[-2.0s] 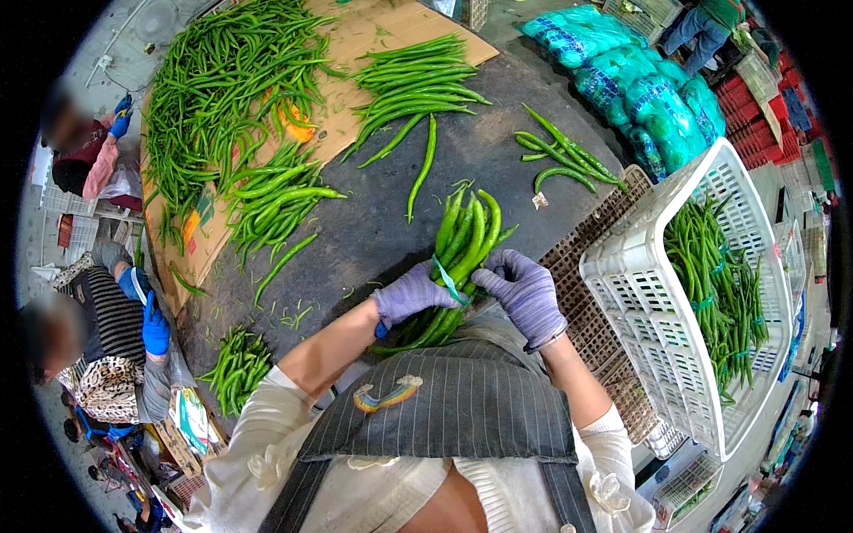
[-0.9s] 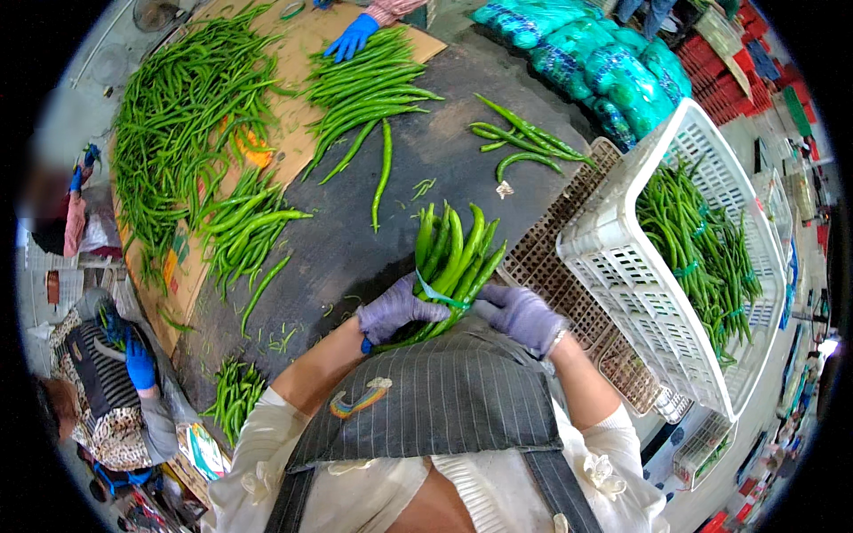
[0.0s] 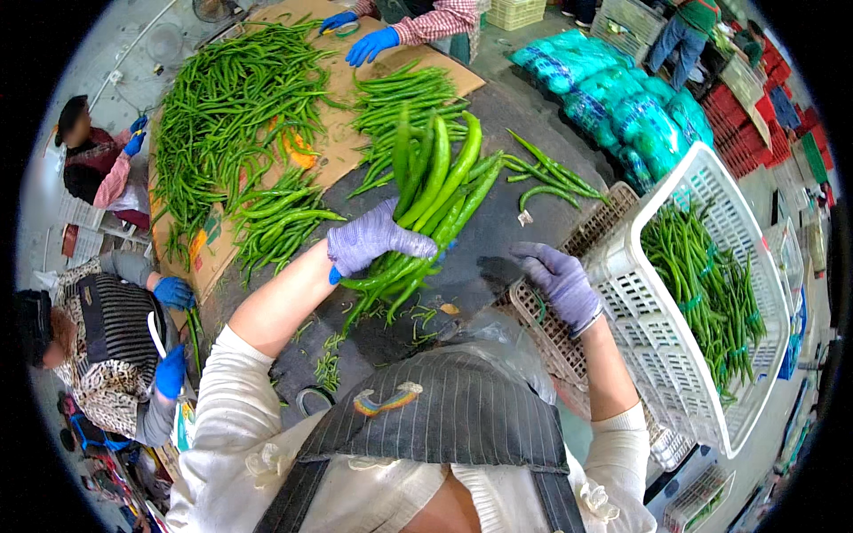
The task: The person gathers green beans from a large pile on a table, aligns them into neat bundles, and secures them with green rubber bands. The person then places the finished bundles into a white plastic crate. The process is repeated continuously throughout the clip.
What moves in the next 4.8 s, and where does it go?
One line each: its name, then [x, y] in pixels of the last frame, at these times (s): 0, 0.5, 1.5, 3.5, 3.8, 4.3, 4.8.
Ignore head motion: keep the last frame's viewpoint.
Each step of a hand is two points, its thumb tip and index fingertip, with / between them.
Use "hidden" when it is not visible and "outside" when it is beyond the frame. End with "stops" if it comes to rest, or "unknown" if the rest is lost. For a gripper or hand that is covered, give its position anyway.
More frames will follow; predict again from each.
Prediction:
bunch of long green peppers: [420, 220] [418, 241] [434, 248] [436, 249] [434, 251] [422, 250] [422, 250]
roll of green tape: [513, 270] [512, 277] [565, 289] [563, 227] [567, 248] [559, 284] [556, 287]
left hand: [433, 255]/[451, 211] [410, 265]/[402, 217] [432, 270]/[436, 217] [426, 287]/[435, 216] [422, 289]/[431, 218] [465, 288]/[470, 228] [523, 286]/[521, 259]
right hand: [525, 260]/[517, 247] [518, 261]/[513, 255] [565, 265]/[558, 261] [569, 182]/[565, 189] [577, 215]/[578, 210] [604, 268]/[593, 250] [585, 276]/[565, 252]

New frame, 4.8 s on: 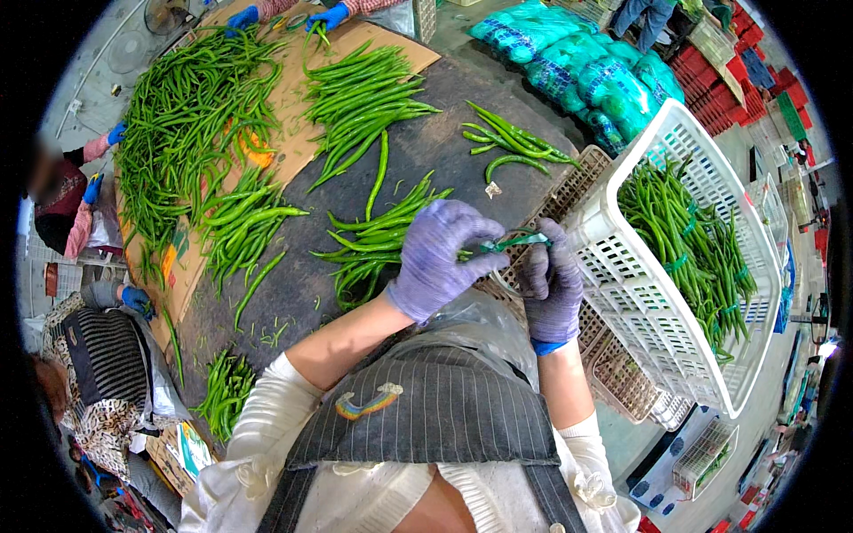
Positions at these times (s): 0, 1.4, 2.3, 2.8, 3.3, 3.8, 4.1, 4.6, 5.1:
roll of green tape: [533, 260] [532, 302] [586, 342] [583, 312] [573, 314] [610, 350] [610, 321] [582, 305] [642, 353]
scrap of green tape: hidden hidden hidden hidden hidden hidden [574, 263] [574, 263] [530, 245]
left hand: [498, 262]/[492, 233] [511, 317]/[512, 320] [548, 341]/[576, 310] [537, 248]/[572, 264] [556, 304]/[568, 270] [531, 295]/[549, 245] [570, 298]/[591, 273] [542, 271]/[542, 242] [503, 317]/[543, 266]
right hand: [564, 246]/[540, 221] [530, 301]/[529, 298] [599, 359]/[606, 323] [569, 316]/[592, 285] [564, 315]/[585, 290] [589, 352]/[630, 337] [577, 330]/[639, 296] [566, 313]/[608, 273] [631, 347]/[661, 331]

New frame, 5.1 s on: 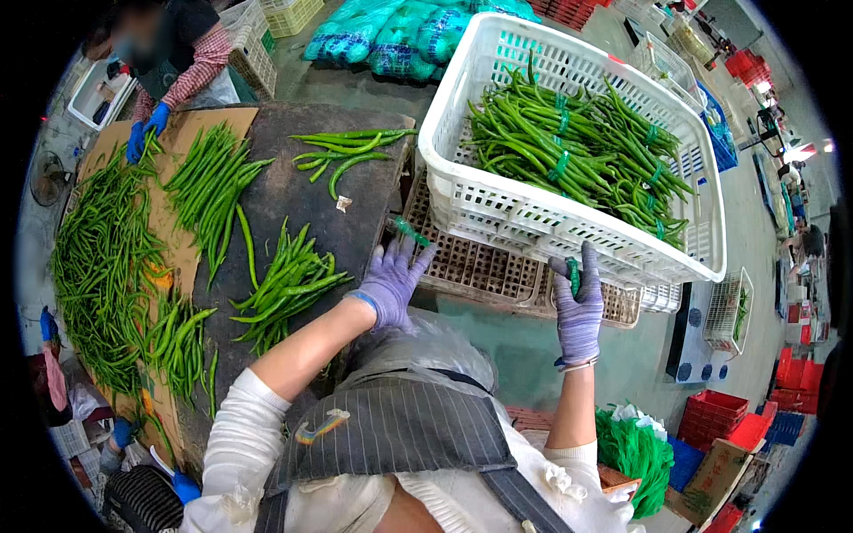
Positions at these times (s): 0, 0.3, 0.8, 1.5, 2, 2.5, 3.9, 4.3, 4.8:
bunch of long green peppers: [287, 286] [287, 286] [287, 286] [287, 286] [287, 286] [293, 284] [284, 281] [253, 280] [245, 286]
roll of green tape: [572, 276] [528, 281] [498, 273] [366, 344] [340, 328] [337, 326] [326, 294] [292, 259] [273, 252]
scrap of green tape: [409, 232] [425, 288] hidden hidden hidden hidden hidden hidden hidden
left hand: [415, 312]/[426, 247] [438, 279]/[423, 268] [429, 287]/[448, 241] [267, 270]/[263, 267] [277, 250]/[268, 241] [308, 308]/[272, 256] [295, 291]/[267, 258] [275, 278]/[270, 251] [273, 286]/[264, 260]
right hand: [555, 276]/[581, 244] [517, 281]/[540, 245] [485, 280]/[504, 235] [378, 341]/[362, 315] [337, 335]/[334, 310] [335, 331]/[332, 308] [328, 292]/[322, 274] [280, 257]/[287, 253] [258, 252]/[267, 242]

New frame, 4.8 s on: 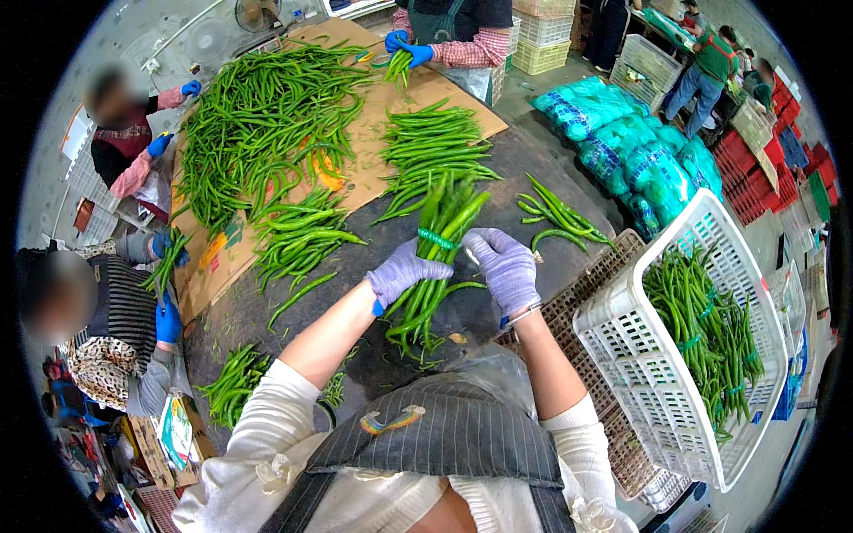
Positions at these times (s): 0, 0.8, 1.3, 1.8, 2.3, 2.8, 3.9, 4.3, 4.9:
bunch of long green peppers: [433, 256] [457, 279] [435, 265] [463, 301] [442, 214] [484, 266] [486, 266] [478, 268] [499, 264]
roll of green tape: [475, 251] [489, 267] [507, 290] [504, 243] [473, 254] [506, 286] [513, 287] [519, 286] [521, 283]
left hand: [451, 274]/[452, 248] [477, 297]/[482, 272] [453, 274]/[449, 247] [446, 335]/[475, 285] [446, 242]/[427, 180] [494, 273]/[473, 227] [494, 278]/[482, 237] [493, 290]/[504, 263] [513, 299]/[493, 239]
right hand: [468, 242]/[471, 239] [498, 248]/[497, 245] [499, 291]/[503, 268] [492, 255]/[487, 244] [470, 268]/[472, 238] [504, 271]/[504, 281] [510, 277]/[506, 283] [519, 288]/[518, 273] [515, 276]/[516, 277]

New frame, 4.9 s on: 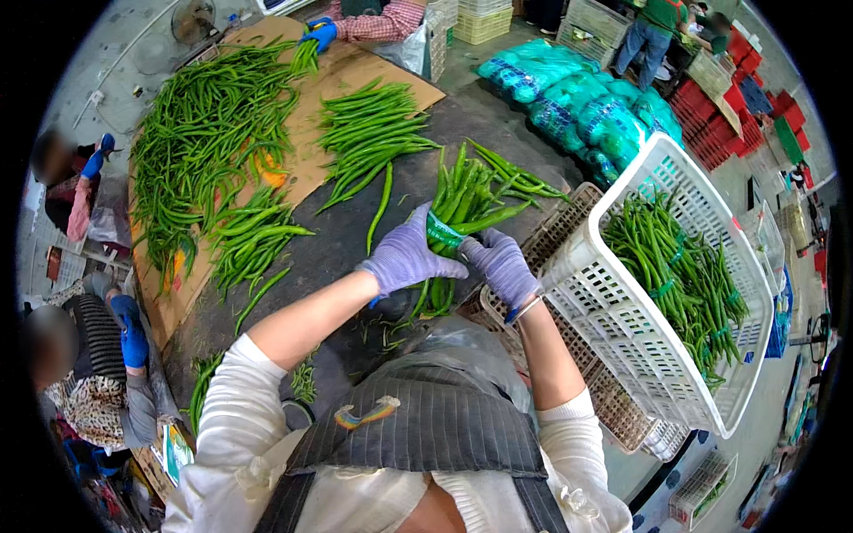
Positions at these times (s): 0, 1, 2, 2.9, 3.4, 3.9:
bunch of long green peppers: [448, 233] [430, 230] [361, 129] [663, 217] [648, 209] hidden
roll of green tape: [472, 249] [463, 255] hidden [526, 364] [491, 321] [459, 261]
single green pepper: [406, 273] [406, 273] [406, 273] [415, 272] [420, 272] [420, 249]
left hand: [464, 266]/[438, 208] [451, 257]/[449, 216] [403, 163]/[440, 118] [662, 225]/[679, 213] [411, 279]/[412, 271] [404, 259]/[400, 246]
right hand: [464, 242]/[467, 243] [466, 254]/[465, 242] [480, 177]/[482, 182] [537, 360]/[530, 354] [493, 316]/[487, 315] [463, 247]/[459, 247]

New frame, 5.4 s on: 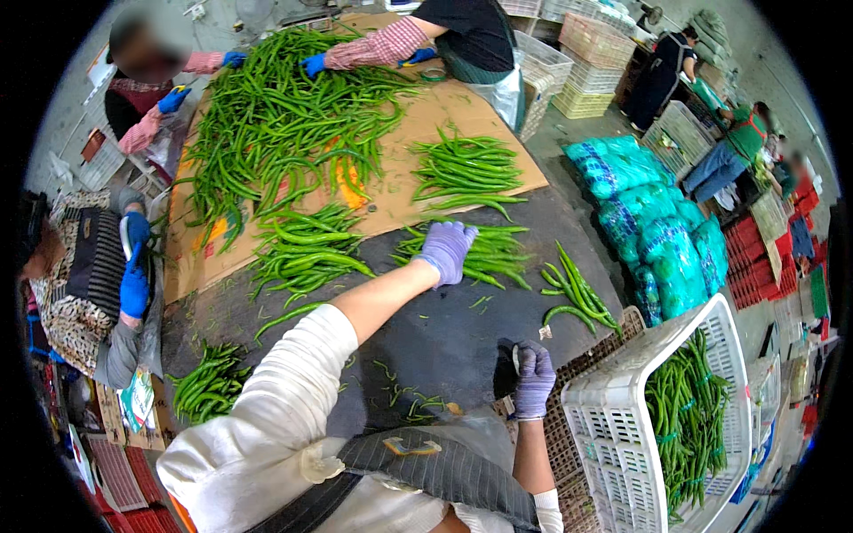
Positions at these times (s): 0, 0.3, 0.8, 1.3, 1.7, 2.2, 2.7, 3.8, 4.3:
roll of green tape: [518, 357] [523, 360] [501, 359] [499, 346] [515, 355] [536, 365] [517, 382] [444, 377] [443, 379]
bunch of long green peppers: [473, 251] [465, 282] [453, 324] [449, 323] [452, 328] [452, 317] [452, 317] [439, 319] [445, 318]
left hand: [453, 266]/[469, 226] [444, 294]/[464, 256] [436, 351]/[459, 290] [436, 344]/[462, 291] [439, 348]/[470, 298] [446, 349]/[469, 283] [450, 359]/[477, 300] [445, 284]/[440, 274] [429, 347]/[451, 290]
right hand: [525, 349]/[522, 344] [532, 349]/[529, 343] [506, 360]/[504, 356] [500, 340]/[504, 330] [488, 309]/[491, 302] [543, 354]/[544, 337] [524, 380]/[530, 352] [443, 392]/[454, 361] [442, 387]/[452, 360]

